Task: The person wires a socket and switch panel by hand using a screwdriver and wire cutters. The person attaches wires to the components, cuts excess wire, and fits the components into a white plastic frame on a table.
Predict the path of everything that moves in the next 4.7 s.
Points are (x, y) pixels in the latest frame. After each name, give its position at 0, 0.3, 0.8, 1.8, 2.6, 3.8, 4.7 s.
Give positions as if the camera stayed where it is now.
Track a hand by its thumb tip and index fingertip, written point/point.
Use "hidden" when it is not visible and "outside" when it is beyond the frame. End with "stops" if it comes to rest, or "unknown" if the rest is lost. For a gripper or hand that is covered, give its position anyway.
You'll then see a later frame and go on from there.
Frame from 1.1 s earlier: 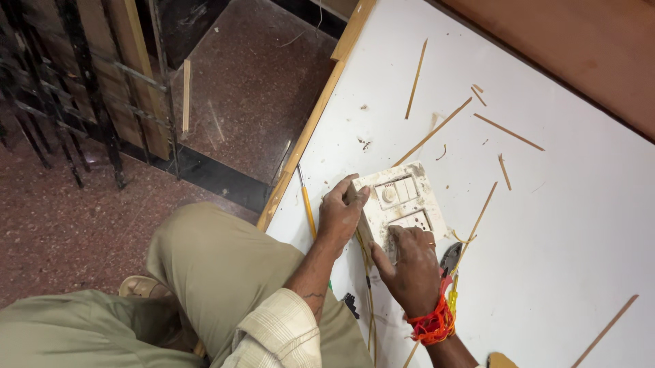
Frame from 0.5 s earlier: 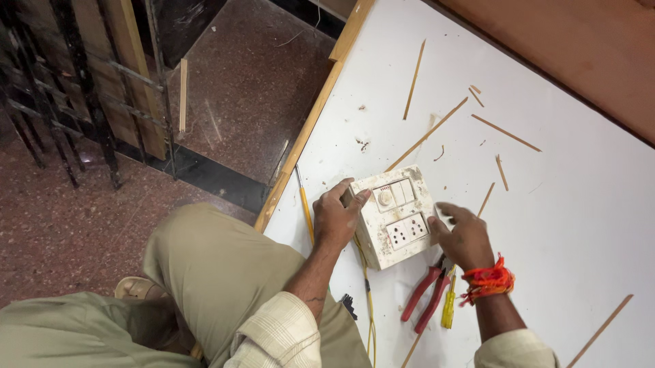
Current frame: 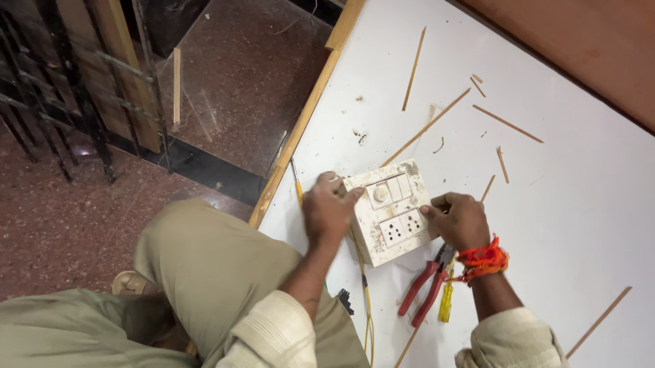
left hand: (360, 193)/(337, 182) (361, 191)/(346, 177) (366, 192)/(347, 179) (371, 203)/(345, 198) (372, 204)/(348, 194) (364, 199)/(351, 206) (364, 203)/(349, 205)
right hand: (424, 207)/(434, 206) (422, 211)/(436, 212) (414, 210)/(430, 204) (416, 203)/(426, 210) (412, 204)/(441, 196) (380, 213)/(417, 199) (405, 164)/(441, 154)

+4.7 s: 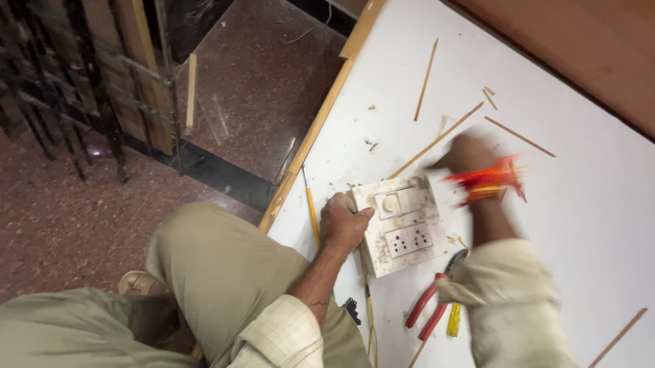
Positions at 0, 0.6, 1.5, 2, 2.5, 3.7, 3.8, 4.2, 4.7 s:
right hand: (414, 174)/(450, 165) (464, 182)/(507, 188) (445, 239)/(479, 228) (423, 250)/(457, 247) (395, 252)/(425, 249) (375, 239)/(405, 226) (380, 231)/(413, 224) (379, 237)/(410, 234) (357, 197)/(391, 195)

